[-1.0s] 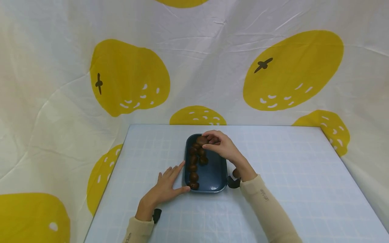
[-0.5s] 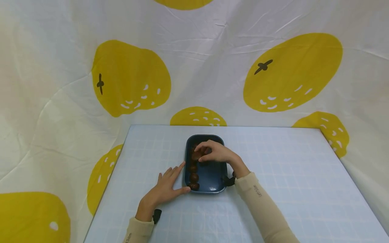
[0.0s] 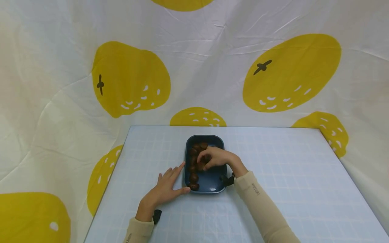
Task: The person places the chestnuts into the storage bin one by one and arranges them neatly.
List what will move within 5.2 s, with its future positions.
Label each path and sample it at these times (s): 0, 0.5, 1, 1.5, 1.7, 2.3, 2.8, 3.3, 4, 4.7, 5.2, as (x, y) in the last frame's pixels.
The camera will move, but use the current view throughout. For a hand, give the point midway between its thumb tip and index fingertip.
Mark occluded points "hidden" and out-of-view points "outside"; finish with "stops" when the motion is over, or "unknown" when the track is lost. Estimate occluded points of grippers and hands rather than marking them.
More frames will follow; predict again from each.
brown chestnut: (237, 174) (237, 174) (237, 174) (237, 174) (237, 174) (237, 174) (237, 174) (237, 174) (237, 174) (237, 172) (234, 166)
right hand: (201, 168) (201, 170) (198, 168) (207, 160) (216, 160) (235, 164) (238, 173) (238, 175) (238, 176) (237, 174) (235, 168)

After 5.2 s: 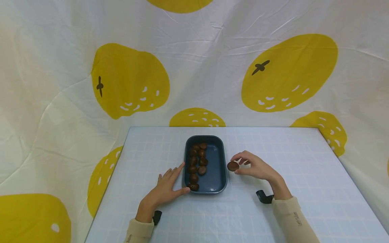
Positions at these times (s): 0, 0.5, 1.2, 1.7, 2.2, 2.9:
brown chestnut: (233, 166) (219, 158) (194, 158) (198, 175) (201, 178) (201, 178)
right hand: (234, 168) (218, 159) (193, 161) (198, 178) (201, 180) (199, 175)

